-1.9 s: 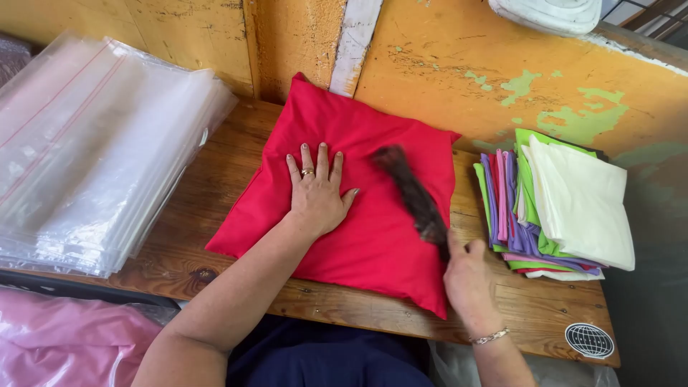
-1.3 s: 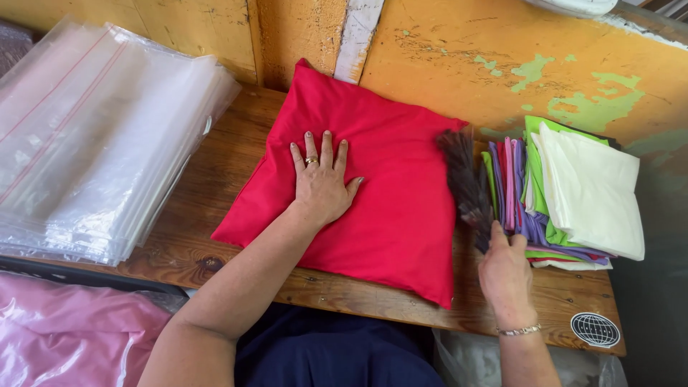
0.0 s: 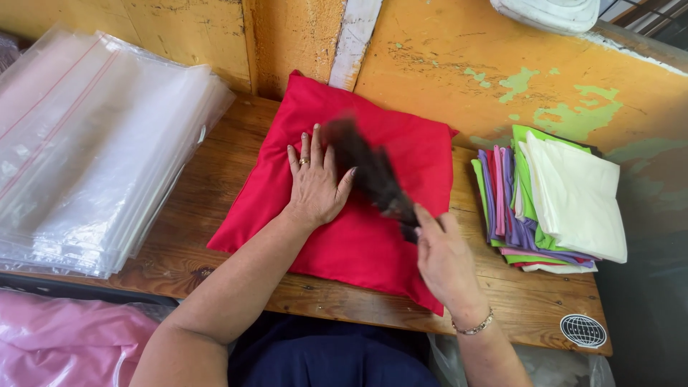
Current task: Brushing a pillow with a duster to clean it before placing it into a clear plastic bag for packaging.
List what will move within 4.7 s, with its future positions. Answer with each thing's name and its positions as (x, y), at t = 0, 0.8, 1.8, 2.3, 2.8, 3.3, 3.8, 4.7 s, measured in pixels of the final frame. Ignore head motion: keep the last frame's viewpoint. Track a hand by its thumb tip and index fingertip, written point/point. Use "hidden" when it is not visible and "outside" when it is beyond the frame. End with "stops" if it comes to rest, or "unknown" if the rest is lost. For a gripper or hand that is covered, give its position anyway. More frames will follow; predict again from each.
red square pillow: (347, 190) (347, 190) (357, 203) (361, 212) stops
dark brown feather duster: (376, 181) (397, 157) (479, 149) (344, 186) (319, 198) (359, 209) (383, 196) (451, 153)
left hand: (357, 171)/(333, 144) (355, 164)/(325, 130) (364, 181)/(360, 159) (395, 229)/(392, 207) (388, 241)/(391, 205) (366, 177)/(347, 133) (364, 189)/(349, 158) (343, 157)/(336, 150)
right hand: (422, 236)/(417, 208) (435, 206)/(430, 187) (471, 210)/(481, 203) (407, 201)/(399, 194) (383, 204)/(368, 196) (392, 229)/(384, 218) (431, 257)/(427, 231) (455, 185)/(453, 188)

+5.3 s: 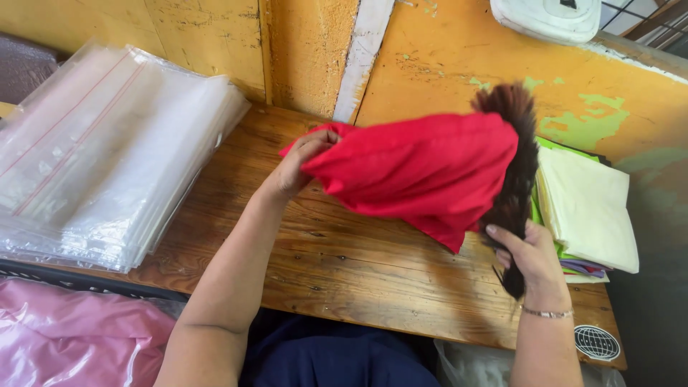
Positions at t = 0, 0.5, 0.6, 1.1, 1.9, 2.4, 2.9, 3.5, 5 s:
red square pillow: (414, 172) (386, 258) (389, 258) (402, 183) (394, 197) stops
dark brown feather duster: (518, 188) (503, 227) (499, 220) (532, 115) (425, 159) (468, 171) (439, 172) (397, 186) (434, 190)
left hand: (331, 147)/(343, 145) (361, 170)/(327, 155) (365, 165)/(328, 157) (343, 145)/(306, 107) (374, 204)/(360, 167) (373, 203)/(361, 168) (372, 202)/(360, 167) stops
right hand: (486, 230)/(497, 233) (506, 265)/(524, 289) (490, 250)/(498, 270) (514, 184)/(538, 171) (450, 219)/(449, 196) (489, 217)/(490, 205) (459, 221)/(465, 219) (422, 241)/(427, 241) (438, 234)/(445, 237)

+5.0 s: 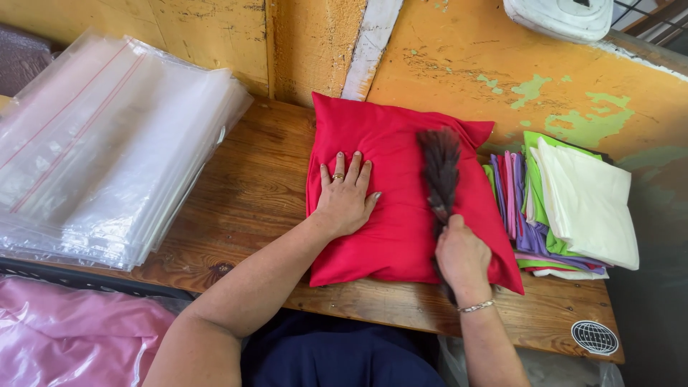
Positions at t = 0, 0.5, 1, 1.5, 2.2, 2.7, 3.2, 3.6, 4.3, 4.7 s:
dark brown feather duster: (441, 186) (390, 197) (443, 188) (481, 199) (480, 196) (402, 176) (432, 175) (473, 182) (470, 185) (424, 183)
right hand: (444, 230)/(451, 233) (412, 253)/(420, 254) (448, 242)/(455, 245) (479, 243)/(486, 249) (482, 241)/(489, 246) (420, 222)/(426, 224) (442, 224)/(448, 227) (474, 225)/(479, 231) (469, 231)/(475, 236) (437, 240)/(443, 241)

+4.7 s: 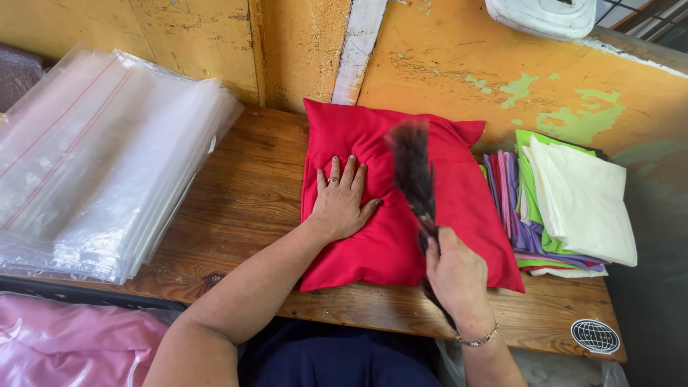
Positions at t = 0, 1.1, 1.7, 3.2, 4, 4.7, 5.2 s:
red square pillow: (398, 197) (398, 197) (398, 197) (397, 197) (397, 202) (396, 201) (392, 211)
dark brown feather duster: (416, 185) (466, 183) (456, 181) (482, 197) (446, 211) (370, 230) (426, 206)
left hand: (378, 202)/(363, 167) (379, 203)/(363, 168) (379, 203)/(364, 168) (379, 203)/(362, 170) (366, 200)/(357, 180) (353, 185)/(359, 183) (370, 201)/(365, 166)
right hand: (431, 241)/(437, 242) (471, 229)/(478, 232) (463, 227)/(470, 231) (484, 233)/(494, 237) (438, 260)/(442, 247) (432, 297)/(426, 265) (466, 271)/(474, 251)

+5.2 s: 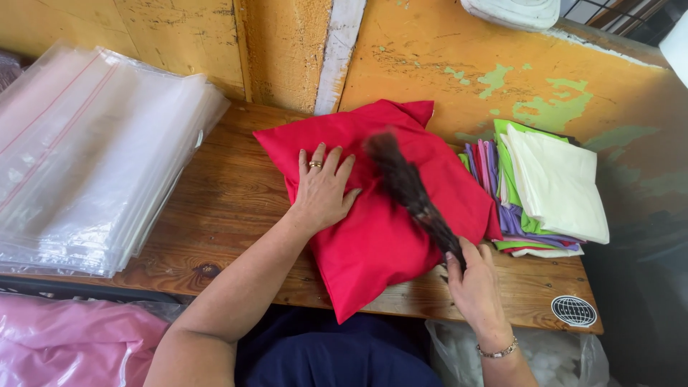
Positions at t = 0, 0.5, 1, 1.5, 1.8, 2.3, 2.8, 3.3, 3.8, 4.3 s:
red square pillow: (378, 201) (361, 211) (373, 206) stops
dark brown feather duster: (411, 196) (390, 175) (378, 207) (434, 181) (418, 191) (374, 211) (441, 183) (444, 182) (385, 200) (409, 187)
left hand: (357, 191)/(351, 158) (378, 225)/(352, 204) (373, 199)/(356, 157) (373, 205)/(357, 174) (371, 207)/(357, 176) (358, 207)/(362, 196) (372, 207)/(356, 176) (370, 208)/(356, 179) (371, 209)/(353, 181) (372, 208)/(357, 176)
right hand: (450, 256)/(458, 238) (421, 229)/(421, 209) (426, 258)/(416, 227) (469, 245)/(467, 217) (469, 244)/(462, 221) (437, 264)/(423, 235) (476, 243)/(475, 217) (481, 239)/(477, 221) (441, 254)/(435, 227) (459, 247)/(453, 219)

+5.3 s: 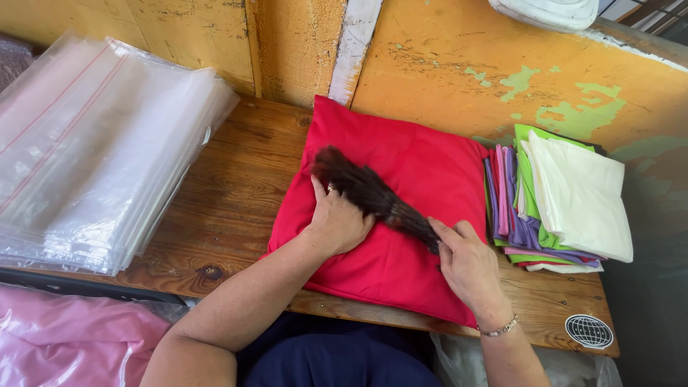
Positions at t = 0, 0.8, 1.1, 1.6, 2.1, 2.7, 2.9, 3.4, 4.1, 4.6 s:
dark brown feather duster: (377, 200) (398, 195) (433, 182) (439, 182) (411, 191) (385, 204) (433, 182) (388, 200) (377, 207) (424, 180)
right hand: (443, 244)/(430, 222) (450, 243)/(445, 223) (477, 237)/(474, 219) (479, 238)/(479, 220) (465, 241)/(459, 224) (442, 251)/(436, 233) (477, 236)/(474, 220) (446, 247)/(441, 228) (436, 252)/(429, 234) (470, 238)/(468, 219)

